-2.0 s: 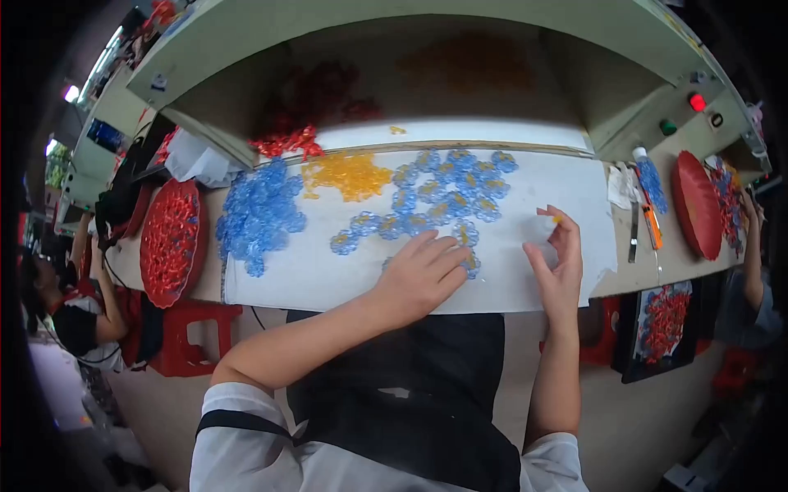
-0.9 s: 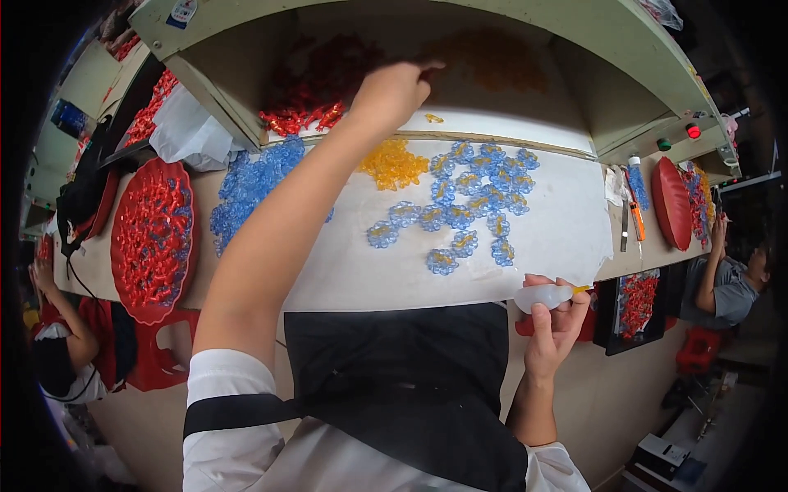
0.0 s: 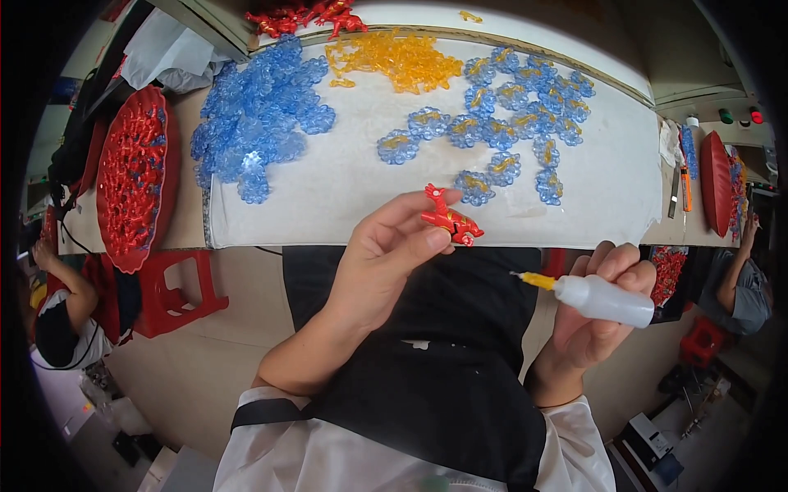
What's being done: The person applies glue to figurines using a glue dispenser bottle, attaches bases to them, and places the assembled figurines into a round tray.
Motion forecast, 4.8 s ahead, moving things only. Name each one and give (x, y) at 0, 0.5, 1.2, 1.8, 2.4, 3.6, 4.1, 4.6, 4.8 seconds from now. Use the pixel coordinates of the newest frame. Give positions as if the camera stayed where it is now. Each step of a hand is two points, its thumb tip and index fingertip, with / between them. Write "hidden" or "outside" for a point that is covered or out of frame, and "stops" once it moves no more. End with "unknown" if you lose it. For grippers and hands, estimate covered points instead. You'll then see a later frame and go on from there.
translucent glue bottle with yellow nozzle: (600, 300) (550, 322) (558, 327) (550, 313) (573, 231) (565, 311) (559, 321) (553, 323) (553, 325)
red horse figurine: (451, 220) (456, 230) (456, 232) (458, 234) (431, 222) (486, 267) (487, 269) stops
blue flower-shaped base with yellow piece: (549, 186) (549, 186) (549, 186) (549, 186) (547, 193) (515, 295) (514, 300) stops
left hand: (442, 230)/(445, 195) (450, 246)/(457, 210) (444, 242)/(452, 209) (440, 233)/(455, 214) (407, 221)/(428, 202) (479, 274)/(491, 259) (483, 274)/(493, 258) (487, 270)/(495, 261) (489, 273)/(498, 265)
right hand: (599, 332)/(623, 276) (508, 352)/(566, 311) (505, 359)/(566, 316) (503, 340)/(565, 302) (564, 217)/(561, 194) (518, 298)/(527, 278) (526, 301)/(526, 281) (542, 304)/(523, 281) (541, 306)/(524, 285)

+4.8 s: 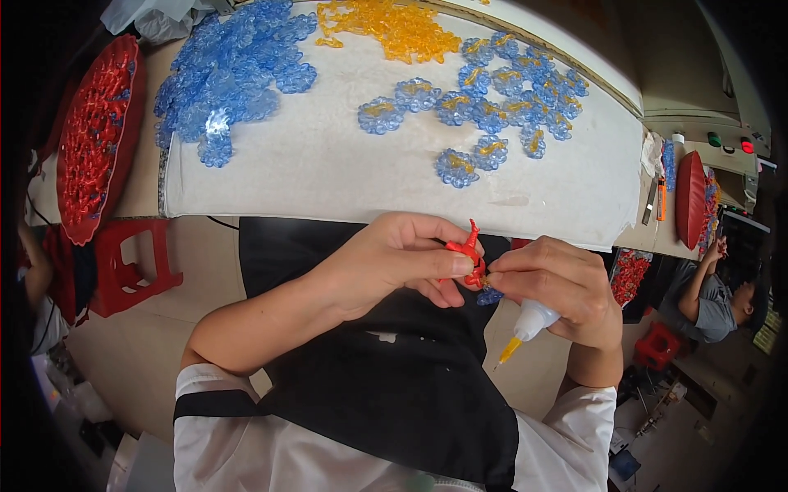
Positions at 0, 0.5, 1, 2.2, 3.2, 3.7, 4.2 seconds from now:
translucent glue bottle with yellow nozzle: (533, 320) (528, 317) (542, 311) (519, 276) (552, 266) stops
red horse figurine: (469, 258) (468, 255) (481, 247) (438, 202) (109, 130) (47, 176) (68, 170)
blue flower-shaped base with yellow piece: (489, 295) (487, 290) (498, 286) (470, 233) (104, 165) (63, 164) hidden
left hand: (468, 260)/(475, 252) (469, 257)/(475, 253) (478, 255)/(486, 242) (439, 235)/(449, 199) (116, 142)/(109, 124) (49, 186)/(43, 182) (63, 181)/(60, 170)
right hand: (520, 299)/(505, 276) (516, 299)/(506, 273) (520, 289)/(512, 267) (495, 243)/(495, 220) (523, 241)/(529, 224) (530, 243)/(531, 224) (526, 243)/(525, 223)

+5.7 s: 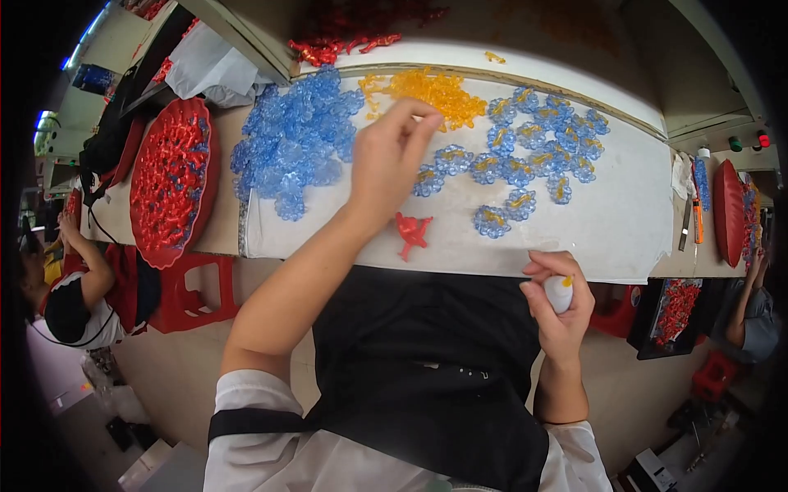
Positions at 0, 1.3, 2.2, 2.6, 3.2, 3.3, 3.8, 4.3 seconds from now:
translucent glue bottle with yellow nozzle: (559, 293) (589, 336) (541, 347) (543, 350) (540, 350) (551, 353) (545, 347) (606, 305)
red horse figurine: (411, 232) (463, 264) (453, 266) (455, 267) (457, 270) (457, 269) (464, 271) (445, 267)
left hand: (437, 122)/(436, 123) (444, 258)/(460, 229) (463, 281)/(468, 258) (465, 285)/(472, 263) (465, 287)/(472, 263) (467, 286)/(473, 265) (458, 269)/(474, 269) (433, 259)/(461, 262)
right hand: (520, 288)/(531, 259) (566, 373)/(611, 318) (502, 373)/(558, 338) (499, 378)/(557, 342) (498, 376)/(555, 340) (505, 380)/(565, 345) (503, 373)/(562, 337) (577, 305)/(623, 293)

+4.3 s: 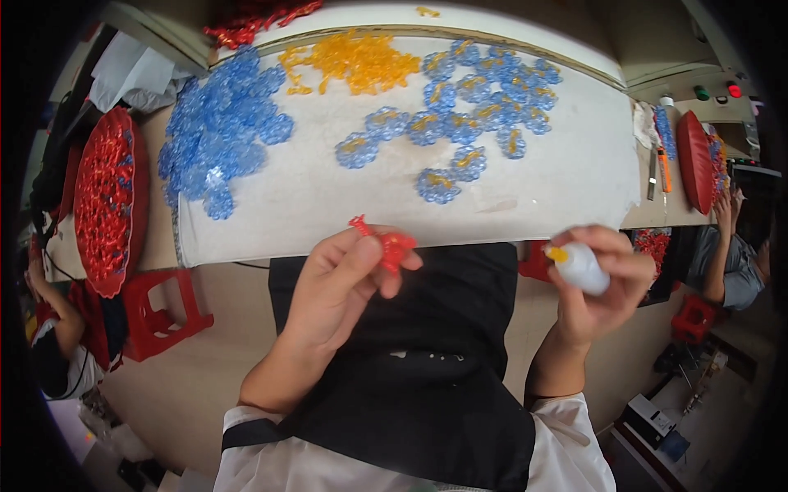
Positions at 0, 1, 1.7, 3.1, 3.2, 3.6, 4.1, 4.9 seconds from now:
translucent glue bottle with yellow nozzle: (581, 268) (552, 265) (533, 274) (521, 327) (517, 328) (512, 333) (497, 360) (506, 372)
red horse figurine: (388, 247) (411, 252) (419, 262) (436, 269) (438, 270) (444, 271) (447, 273) (458, 280)
blue flower-shaped base with yellow piece: (511, 143) (502, 254) (481, 271) (454, 283) (451, 286) (453, 286) (454, 286) (454, 299)
left hand: (371, 240)/(405, 238) (394, 244)/(419, 232) (392, 257)/(431, 244) (432, 266)/(450, 262) (435, 265)/(451, 263) (444, 260)/(458, 268) (454, 261)/(464, 271) (472, 272)/(475, 280)
right hand: (547, 271)/(599, 253) (513, 260)/(514, 245) (479, 284)/(496, 257) (489, 301)/(483, 280) (490, 300)/(483, 281) (493, 298)/(492, 284) (497, 305)/(496, 305) (506, 322)/(506, 321)

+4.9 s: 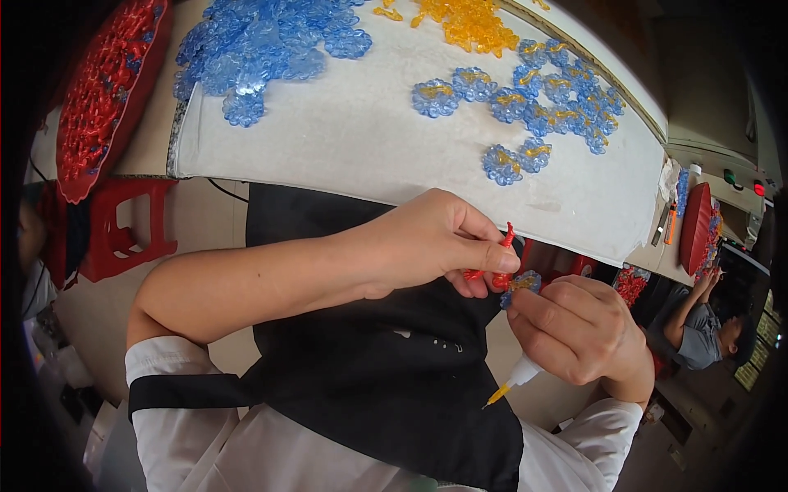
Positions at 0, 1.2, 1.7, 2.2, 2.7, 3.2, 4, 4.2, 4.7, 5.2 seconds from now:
translucent glue bottle with yellow nozzle: (526, 369) (555, 371) (558, 371) (568, 361) (577, 341) (567, 325) (550, 316) (555, 313) (568, 323) (607, 257)
red horse figurine: (499, 267) (504, 284) (505, 289) (507, 288) (514, 286) (507, 266) (491, 255) (496, 251) (526, 250) (178, 51)
blue flower-shaped base with yellow piece: (521, 288) (521, 311) (526, 322) (522, 322) (528, 317) (523, 304) (508, 291) (513, 287) (536, 289) (214, 21)
left hand: (522, 263)/(510, 270) (520, 281)/(513, 288) (518, 282)/(514, 291) (522, 278)/(518, 291) (533, 275)/(522, 289) (510, 298)/(524, 266) (493, 283)/(507, 251) (499, 281)/(514, 248) (521, 284)/(541, 255) (191, 83)/(192, 35)
right hand: (532, 320)/(538, 319) (538, 345)/(533, 332) (536, 343)/(537, 331) (544, 346)/(541, 326) (535, 322)/(542, 299) (527, 310)/(533, 289) (514, 293)/(521, 274) (520, 290)/(526, 270) (542, 293)/(553, 273) (581, 230)/(611, 201)

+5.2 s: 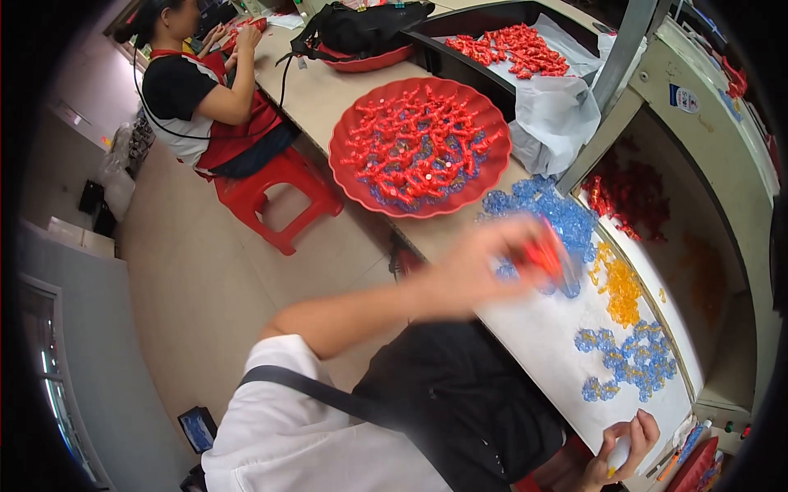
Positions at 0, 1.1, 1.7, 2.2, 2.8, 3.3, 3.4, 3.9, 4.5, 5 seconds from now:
translucent glue bottle with yellow nozzle: (618, 453) (604, 460) (596, 463) (587, 475) (609, 456) (600, 483) (597, 483) (591, 480) (592, 482) (618, 478)
red horse figurine: (542, 255) (387, 89) hidden hidden hidden hidden hidden hidden hidden hidden
red horse figurine: hidden hidden hidden hidden (590, 383) (576, 412) (576, 412) (574, 415) (576, 413) (570, 403)
left hand: (539, 281)/(552, 255) (377, 94)/(389, 81) (490, 119)/(520, 107) (590, 187)/(598, 185) (590, 393)/(594, 384) (570, 424)/(585, 409) (570, 425)/(584, 408) (567, 427)/(584, 412) (577, 417)/(580, 410) (567, 399)/(576, 401)
right hand: (612, 435)/(634, 425) (592, 442)/(605, 433) (576, 443)/(595, 436) (568, 460)/(587, 451) (591, 459)/(616, 447) (565, 488)/(609, 483) (562, 488)/(607, 482) (557, 481)/(600, 479) (556, 482)/(602, 480) (597, 474)/(629, 479)

